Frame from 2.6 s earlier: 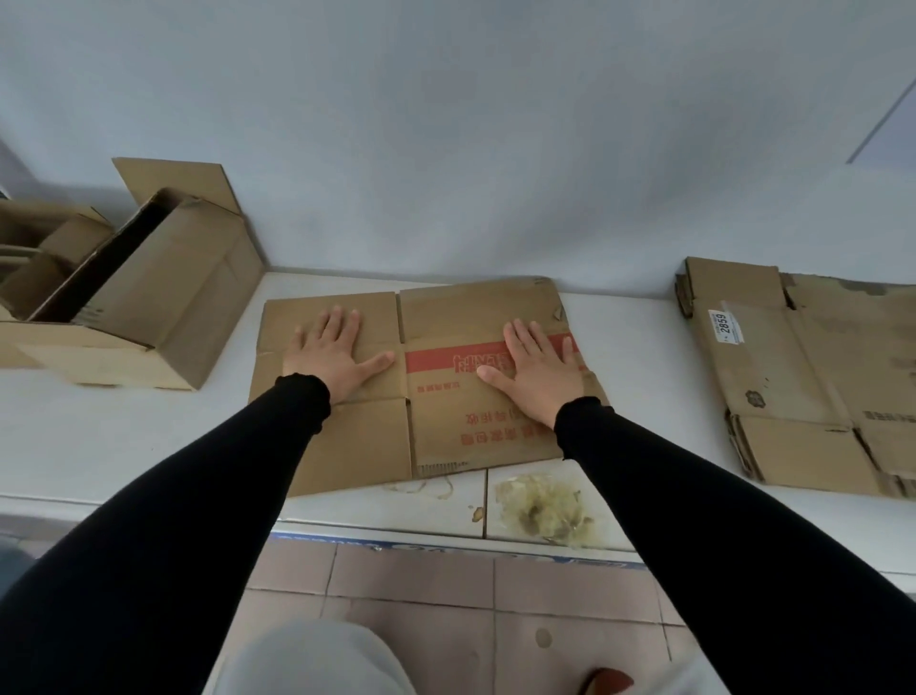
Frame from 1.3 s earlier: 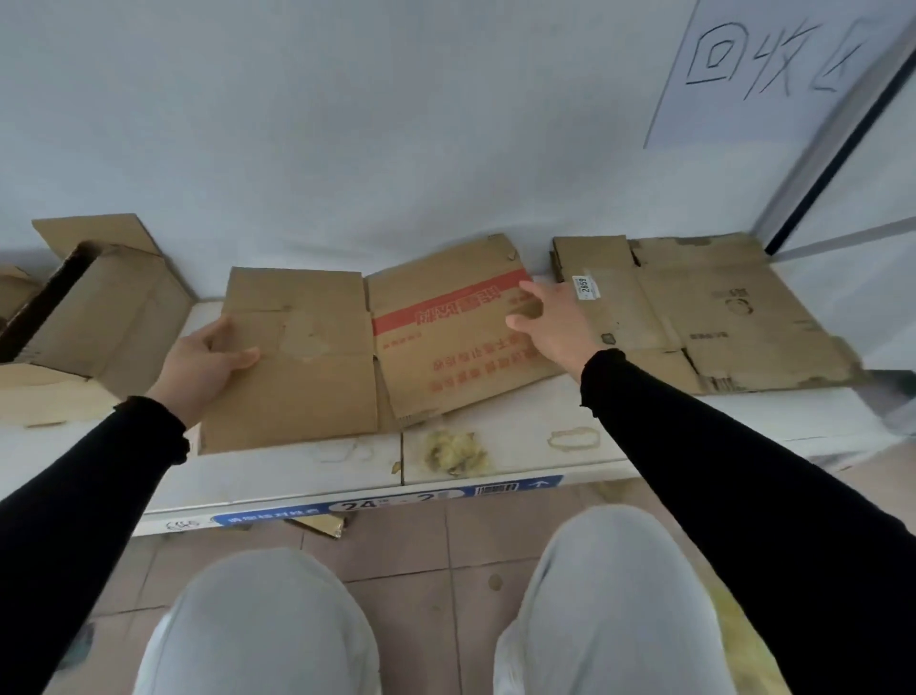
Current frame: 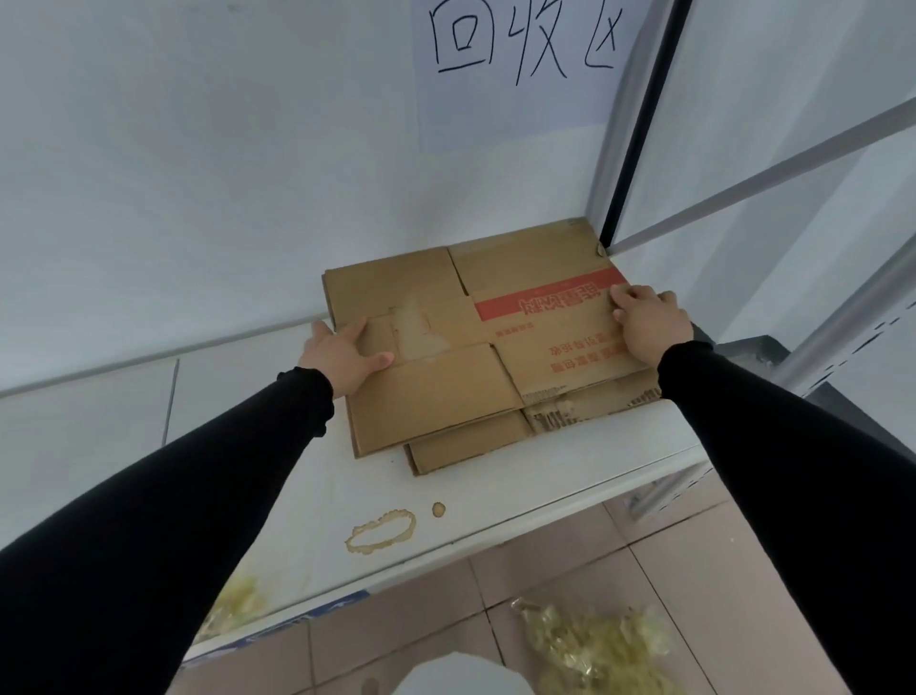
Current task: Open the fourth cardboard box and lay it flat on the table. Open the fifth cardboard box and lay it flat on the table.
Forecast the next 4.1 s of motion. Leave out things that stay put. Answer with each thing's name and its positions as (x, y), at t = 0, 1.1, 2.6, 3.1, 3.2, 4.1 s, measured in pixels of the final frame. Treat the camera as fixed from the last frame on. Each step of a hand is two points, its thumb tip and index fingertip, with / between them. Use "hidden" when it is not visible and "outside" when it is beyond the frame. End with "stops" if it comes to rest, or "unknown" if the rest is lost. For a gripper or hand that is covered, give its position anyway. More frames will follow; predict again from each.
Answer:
cardboard box with red stripe: (484, 332) (489, 315) stops
left hand: (394, 352)/(362, 317) outside outside outside outside outside
right hand: (624, 308)/(617, 293) outside outside outside outside outside

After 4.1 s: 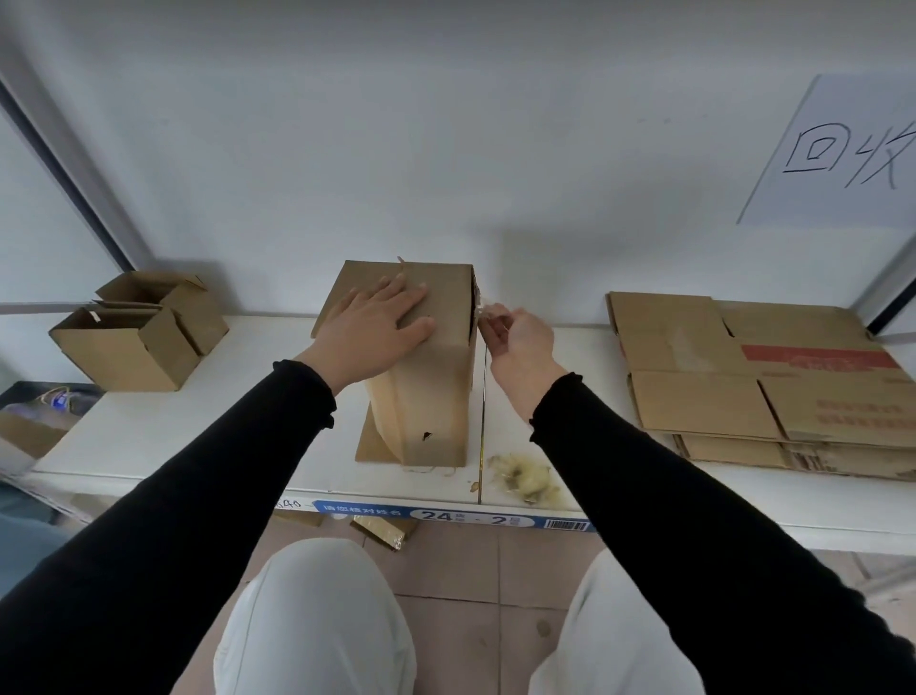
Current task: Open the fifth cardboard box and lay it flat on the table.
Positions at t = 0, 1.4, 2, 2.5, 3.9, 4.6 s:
long cardboard box with white labels: (418, 361) (407, 385) (420, 380) (417, 373) (388, 395) (387, 394)
strip of clear packing tape: (482, 308) (389, 347) (393, 353) (481, 300) (448, 339) (450, 339)
left hand: (430, 317)/(424, 282) (395, 385)/(349, 345) (408, 386)/(365, 351) (409, 387)/(391, 348) (397, 399)/(351, 362) (399, 397)/(352, 363)
right hand: (501, 320)/(496, 309) (410, 339)/(409, 333) (382, 375)/(398, 343) (498, 279)/(493, 279) (460, 325)/(455, 337) (449, 334)/(454, 346)

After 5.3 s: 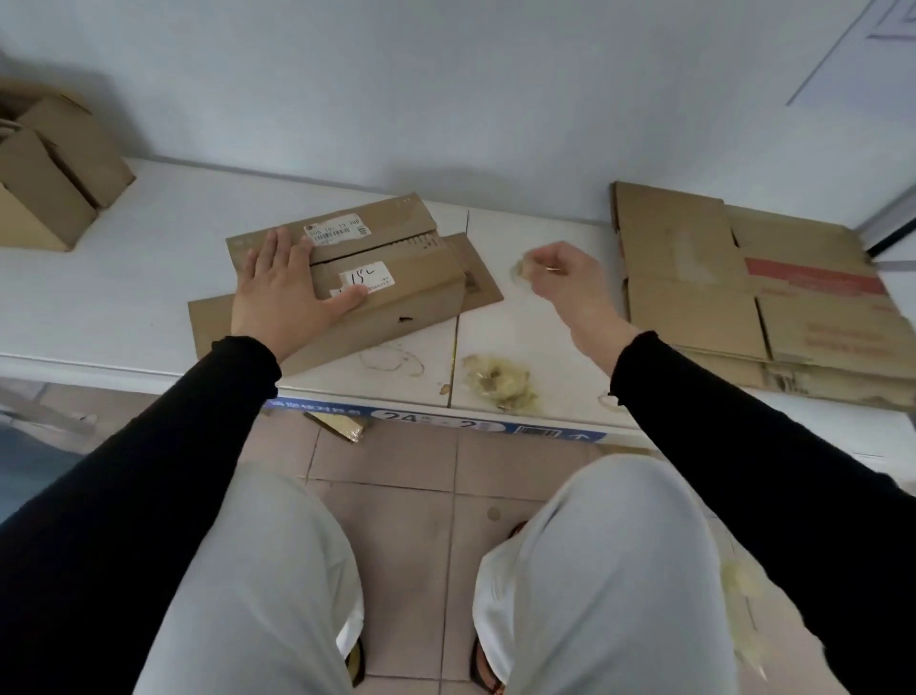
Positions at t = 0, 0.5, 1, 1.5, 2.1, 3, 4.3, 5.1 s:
long cardboard box with white labels: (355, 284) (360, 289) (358, 290) (361, 287) (340, 282) (332, 269) (380, 239) (355, 284)
strip of clear packing tape: (522, 269) (487, 385) hidden hidden hidden hidden hidden hidden
left hand: (363, 284)/(303, 241) (364, 284)/(303, 242) (362, 286)/(305, 243) (332, 277)/(305, 236) (304, 228)/(302, 212) (265, 190)/(220, 139) (298, 285)/(313, 234) (358, 306)/(337, 245)
right hand: (520, 267)/(523, 267) (492, 373)/(491, 378) (475, 442)/(485, 369) (488, 291)/(493, 333) (444, 221)/(446, 207) (348, 293)/(351, 291) (502, 231)/(537, 229) (398, 289)/(407, 245)

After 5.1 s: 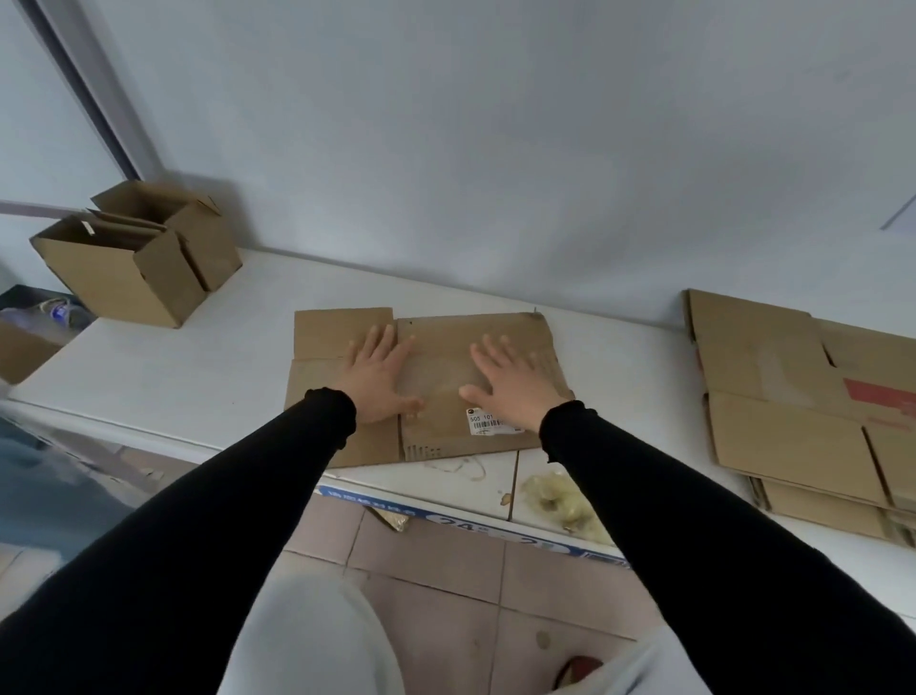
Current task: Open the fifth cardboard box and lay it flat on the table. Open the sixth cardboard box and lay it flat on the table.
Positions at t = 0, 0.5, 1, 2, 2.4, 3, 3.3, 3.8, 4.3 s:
long cardboard box with white labels: (426, 384) (426, 391) (426, 388) (541, 330) (780, 379) (812, 391) (807, 394) (832, 376) (832, 376)
left hand: (423, 400)/(409, 338) (374, 370)/(340, 329) (405, 441)/(396, 382) (449, 332)/(439, 285) (723, 360)/(693, 313) (777, 373)/(753, 334) (772, 382)/(746, 340) (658, 342)/(653, 299) (302, 318)/(297, 271)
right hand: (464, 387)/(476, 343) (489, 386)/(522, 339) (472, 432)/(494, 366) (701, 379)/(714, 336) outside outside outside (838, 367)/(821, 337) (422, 289)/(416, 268)

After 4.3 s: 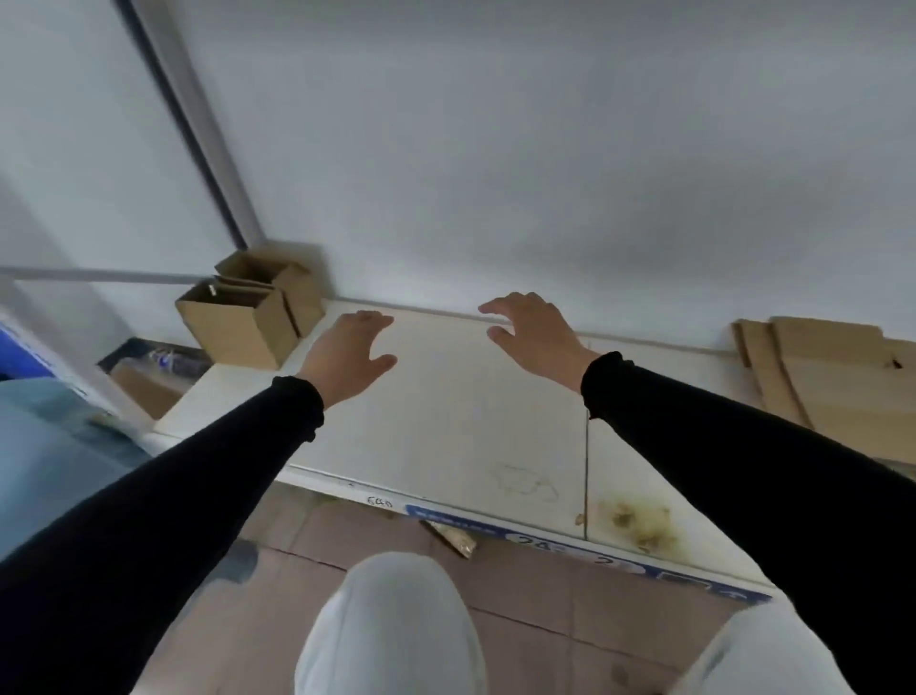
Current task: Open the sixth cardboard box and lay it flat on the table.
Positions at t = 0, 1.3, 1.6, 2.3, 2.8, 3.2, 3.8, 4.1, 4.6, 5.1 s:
small plain cardboard box: (236, 325) (428, 387) (517, 409) (508, 431) (512, 434) (514, 429) (540, 400) (530, 407) (539, 426) (535, 419)
short strip of clear packing tape: hidden hidden (532, 449) (565, 395) (576, 393) (585, 392) (582, 366) (560, 379) (543, 393) (548, 382)
left hand: (392, 356)/(385, 317) (385, 358)/(366, 369) (535, 347)/(506, 368) (560, 409)/(549, 375) (560, 424)/(547, 375) (563, 418)/(544, 372) (576, 422)/(577, 352) (568, 439)/(549, 374) (560, 437)/(534, 393) (542, 434)/(525, 378)
right hand: (492, 328)/(484, 310) (437, 328)/(440, 334) (562, 349)/(558, 325) (577, 396)/(571, 381) (549, 398)/(555, 392) (606, 379)/(599, 377) (618, 367)/(612, 364) (590, 365)/(580, 370) (583, 366)/(572, 371) (571, 369)/(557, 373)

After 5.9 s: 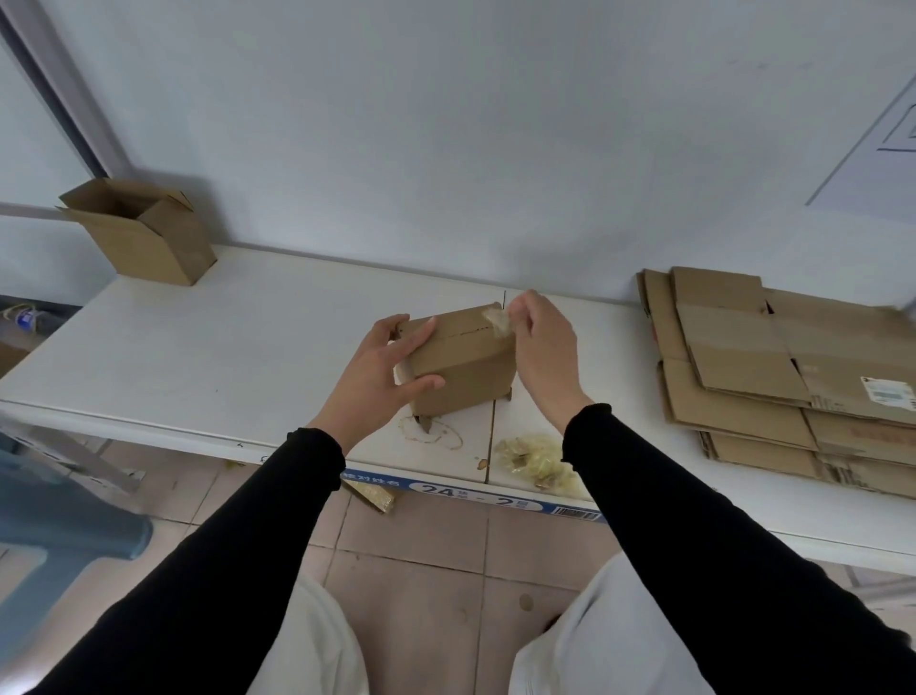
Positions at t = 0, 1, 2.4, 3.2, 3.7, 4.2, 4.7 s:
short strip of clear packing tape: (498, 320) (502, 314) (532, 443) hidden hidden hidden hidden
left hand: (439, 377)/(431, 321) (439, 378)/(433, 322) (438, 374)/(426, 323) (438, 371)/(427, 319) (443, 343)/(422, 302) (430, 319)/(430, 320) (443, 308)/(446, 272)
right hand: (524, 307)/(511, 325) (514, 314)/(513, 327) (541, 433)/(529, 435) (584, 379)/(569, 399) (508, 335)/(503, 310) (504, 323)/(528, 342) (496, 339)/(461, 327)

